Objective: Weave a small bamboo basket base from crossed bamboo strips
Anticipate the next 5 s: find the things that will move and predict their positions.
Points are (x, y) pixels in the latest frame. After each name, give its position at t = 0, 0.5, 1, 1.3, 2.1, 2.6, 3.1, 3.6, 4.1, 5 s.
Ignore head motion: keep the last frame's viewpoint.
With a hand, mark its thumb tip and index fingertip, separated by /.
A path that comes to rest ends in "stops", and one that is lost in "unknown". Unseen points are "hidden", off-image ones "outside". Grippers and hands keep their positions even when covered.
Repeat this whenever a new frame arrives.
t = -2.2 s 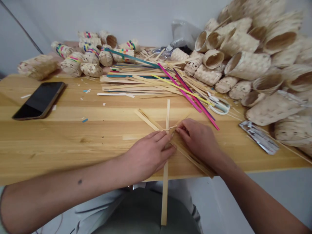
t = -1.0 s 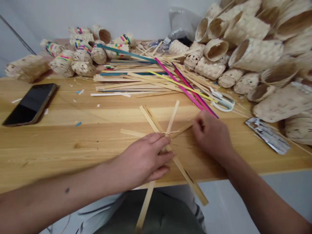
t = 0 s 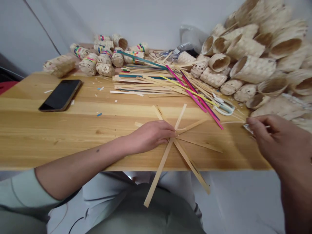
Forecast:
left hand: (169, 140)/(177, 138) (171, 139)/(176, 138) (169, 138)/(176, 138) (168, 138)/(176, 136) (171, 139)/(168, 141) (172, 138)/(171, 140) (172, 141)/(171, 143) (166, 150)/(175, 142) (166, 148)/(174, 142) (166, 145)/(174, 144)
right hand: (249, 117)/(247, 122) (182, 147)/(181, 147) (169, 164)/(162, 160) (166, 174)/(163, 163) (167, 169)/(166, 164) (187, 157)/(180, 152) (172, 160)/(169, 158) (188, 130)/(186, 129) (183, 129)/(184, 132) (183, 132)/(183, 137)

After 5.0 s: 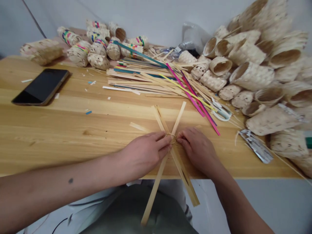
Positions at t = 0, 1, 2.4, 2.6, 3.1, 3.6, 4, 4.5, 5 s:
star of crossed bamboo strips: (172, 138) (171, 139) (168, 137) (168, 136) (167, 132) (166, 133) (165, 132) (172, 119) (179, 77)
left hand: (162, 151)/(170, 149) (174, 141)/(170, 143) (167, 140)/(164, 137) (166, 140)/(163, 136) (164, 136)/(162, 134) (164, 135)/(161, 133) (165, 134)/(162, 134) (170, 125)/(173, 122) (113, 48)/(120, 69)
right hand: (180, 136)/(180, 142) (194, 152)/(190, 146) (189, 138)/(185, 142) (182, 136)/(177, 140) (177, 131)/(173, 137) (172, 134)/(170, 136) (166, 128)/(169, 140) (175, 117)/(176, 129) (183, 80)/(182, 90)

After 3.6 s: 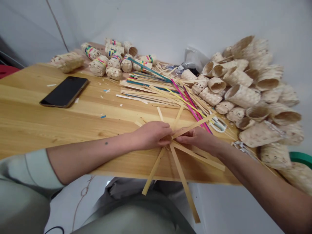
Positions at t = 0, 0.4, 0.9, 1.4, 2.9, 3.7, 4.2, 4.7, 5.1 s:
star of crossed bamboo strips: (170, 139) (170, 138) (177, 127) (186, 96) (178, 104) (177, 104) stops
left hand: (168, 141)/(165, 139) (169, 140)/(166, 140) (176, 132)/(178, 129) (141, 73)/(142, 86) (180, 108)/(175, 109) (180, 107)/(172, 114) (180, 108)/(172, 111) (177, 108)/(171, 112) (179, 109)/(170, 113)
right hand: (176, 140)/(173, 142) (172, 135)/(173, 145) (180, 126)/(180, 136) (189, 97)/(187, 104) (184, 105)/(179, 110) (182, 107)/(180, 110) (181, 107)/(180, 112) stops

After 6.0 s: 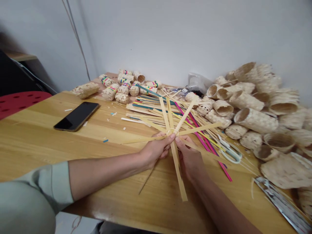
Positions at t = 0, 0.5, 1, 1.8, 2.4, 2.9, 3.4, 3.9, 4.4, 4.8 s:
left hand: (179, 133)/(170, 143) (180, 139)/(175, 143) (177, 137)/(171, 141) (179, 136)/(171, 142) (181, 137)/(174, 141) (179, 135)/(173, 139) (180, 135)/(172, 138) stops

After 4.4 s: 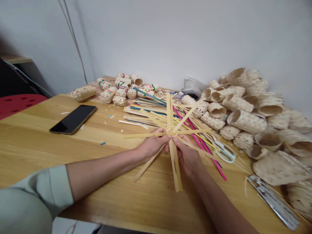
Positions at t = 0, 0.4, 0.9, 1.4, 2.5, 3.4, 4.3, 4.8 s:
star of crossed bamboo strips: (171, 133) (171, 132) (167, 129) (171, 132) (167, 132) (173, 139) (174, 143) (183, 161)
left hand: (173, 135)/(168, 138) (174, 135)/(167, 138) (170, 131)/(170, 136) (172, 136)/(169, 140) (168, 135)/(165, 139) (176, 144)/(171, 147) (177, 148)/(175, 149) (182, 167)/(177, 169)
right hand: (173, 136)/(173, 138) (174, 136)/(172, 138) (175, 141)/(171, 137) (182, 135)/(181, 138) (192, 139)/(191, 141) (200, 132)/(200, 135) (204, 137)/(204, 142) (219, 144)/(222, 147)

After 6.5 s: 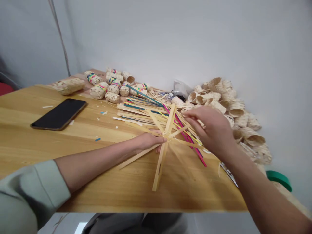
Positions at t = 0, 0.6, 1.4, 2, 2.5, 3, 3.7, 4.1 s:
left hand: (169, 141)/(164, 145) (167, 137)/(164, 141) (166, 136)/(164, 140) (169, 133)/(163, 138) (168, 135)/(161, 141) (165, 136)/(159, 144) (166, 137)/(158, 141) (166, 137)/(160, 139)
right hand: (183, 121)/(179, 120) (174, 137)/(174, 140) (170, 139)/(167, 144) (167, 138)/(165, 142) (166, 145)/(163, 149) (207, 147)/(203, 147) (193, 142)/(193, 137) (201, 143)/(198, 145)

